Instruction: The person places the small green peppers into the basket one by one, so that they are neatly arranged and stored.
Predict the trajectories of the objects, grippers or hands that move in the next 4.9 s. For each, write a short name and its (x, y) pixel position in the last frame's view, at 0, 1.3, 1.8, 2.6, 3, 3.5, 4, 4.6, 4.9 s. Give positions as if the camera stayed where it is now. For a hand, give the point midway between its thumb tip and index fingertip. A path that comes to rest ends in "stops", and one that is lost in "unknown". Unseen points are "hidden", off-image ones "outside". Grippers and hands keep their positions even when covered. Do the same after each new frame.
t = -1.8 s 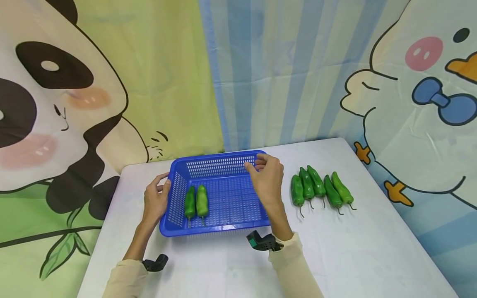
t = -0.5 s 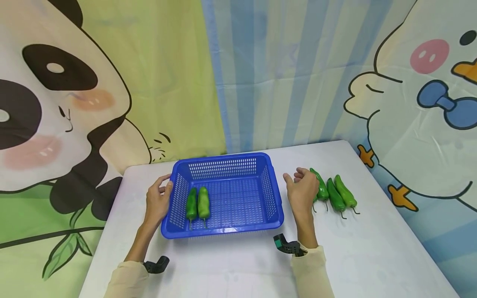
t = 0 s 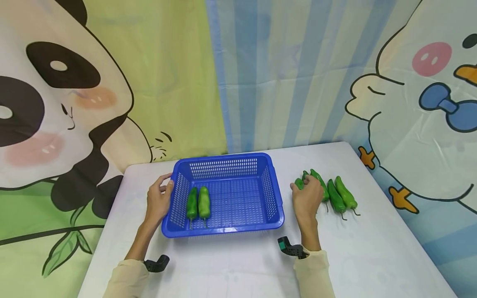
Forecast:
green pepper: (300, 185) (296, 188) (294, 188) (293, 186) (292, 190) (291, 188) (291, 186) (291, 179) (288, 178)
right hand: (298, 180) (295, 194) (294, 196) (292, 191) (294, 187) (293, 186) (295, 183) (295, 178) (293, 176)

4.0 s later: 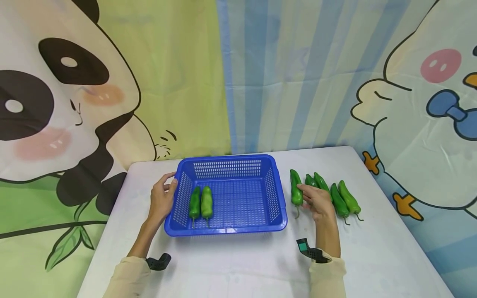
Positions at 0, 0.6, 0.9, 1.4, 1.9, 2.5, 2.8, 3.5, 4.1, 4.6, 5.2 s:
green pepper: (296, 188) (296, 182) (294, 180) (284, 180) (276, 179) (267, 180) (262, 181) (255, 183) (250, 184) (243, 187) (235, 190)
right hand: (298, 186) (299, 180) (297, 178) (286, 177) (278, 177) (269, 177) (263, 179) (256, 181) (251, 182) (243, 185) (234, 189)

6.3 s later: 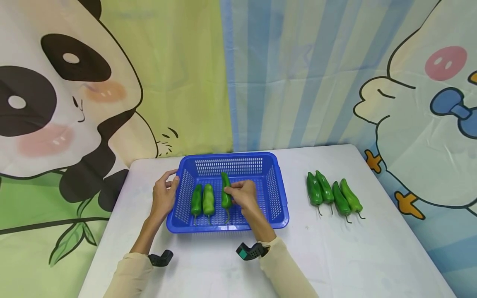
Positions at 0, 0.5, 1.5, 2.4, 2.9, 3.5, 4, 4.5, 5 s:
green pepper: (226, 191) (223, 193) (218, 198) stops
right hand: (224, 189) (223, 192) (220, 199) (225, 180) (255, 161) (290, 163) (311, 174) (315, 184) (314, 188)

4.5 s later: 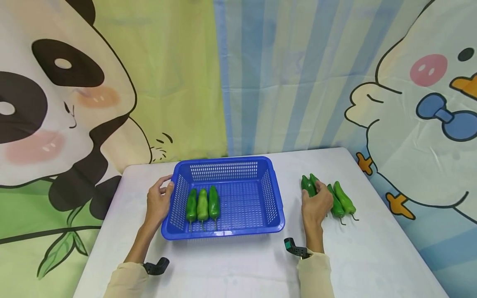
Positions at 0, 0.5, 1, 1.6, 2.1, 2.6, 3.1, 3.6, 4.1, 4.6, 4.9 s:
green pepper: (308, 187) (305, 188) (300, 189) (300, 189) (297, 189) (296, 186) (295, 184) (291, 185) (291, 184) (289, 181) (287, 179)
right hand: (310, 186) (308, 191) (305, 191) (301, 192) (300, 190) (300, 187) (300, 185) (298, 185) (299, 183) (298, 180) (297, 178)

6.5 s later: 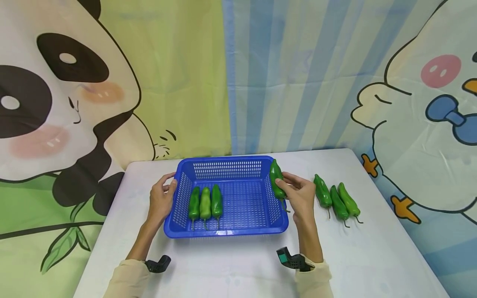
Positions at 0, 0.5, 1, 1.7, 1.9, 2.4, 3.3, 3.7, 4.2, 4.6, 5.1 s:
green pepper: (277, 180) (267, 180) (257, 184) (245, 188) (241, 190) (233, 195) (230, 195) (226, 196) (226, 196) (227, 201) (230, 203)
right hand: (279, 177) (268, 178) (258, 182) (245, 186) (241, 188) (233, 192) (230, 201) (224, 202) (225, 202) (228, 197) (245, 174)

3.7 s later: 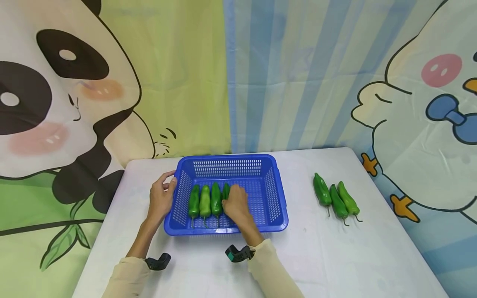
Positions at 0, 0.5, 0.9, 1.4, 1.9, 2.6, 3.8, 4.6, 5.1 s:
right hand: (224, 200) (224, 201) (228, 195) (245, 173) (271, 167) (300, 171) (320, 189) (319, 192) (316, 193)

